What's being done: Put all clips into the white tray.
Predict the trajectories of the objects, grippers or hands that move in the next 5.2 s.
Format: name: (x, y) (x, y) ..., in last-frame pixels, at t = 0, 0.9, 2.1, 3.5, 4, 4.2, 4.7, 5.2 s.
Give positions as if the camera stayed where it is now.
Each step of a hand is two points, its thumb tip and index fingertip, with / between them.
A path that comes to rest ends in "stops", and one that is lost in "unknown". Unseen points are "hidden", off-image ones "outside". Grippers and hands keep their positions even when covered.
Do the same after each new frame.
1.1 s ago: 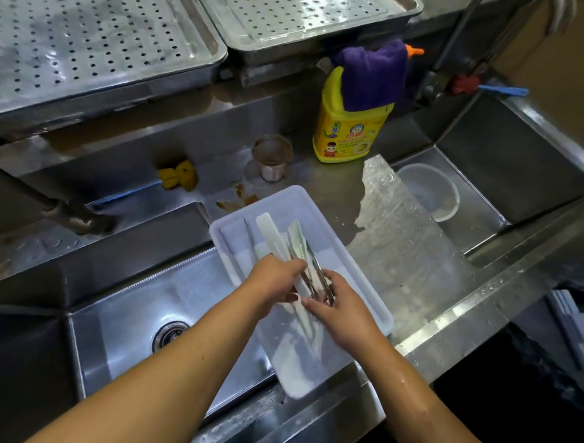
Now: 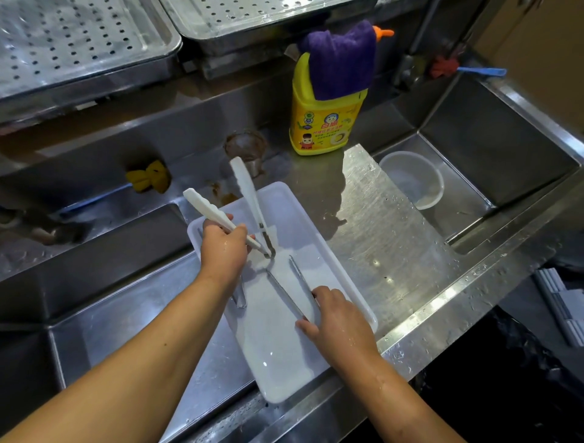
white-tipped tongs: (245, 217) (276, 243) (279, 243) (287, 235) stops
slim steel tongs: (297, 292) (308, 308) (299, 285) (306, 271) (309, 277) (305, 275) stops
left hand: (241, 224)/(231, 215) (262, 273)/(248, 260) (252, 302)/(233, 274) (254, 293)/(234, 258) (253, 294)/(234, 258) (253, 294)/(234, 258) (252, 294)/(234, 260) (248, 297)/(232, 261)
right hand: (297, 317)/(316, 295) (281, 268)/(302, 254) (300, 296)/(313, 267) (303, 273)/(321, 245) (323, 286)/(325, 253) (317, 284)/(325, 255) (307, 272)/(312, 251) (307, 277)/(309, 248)

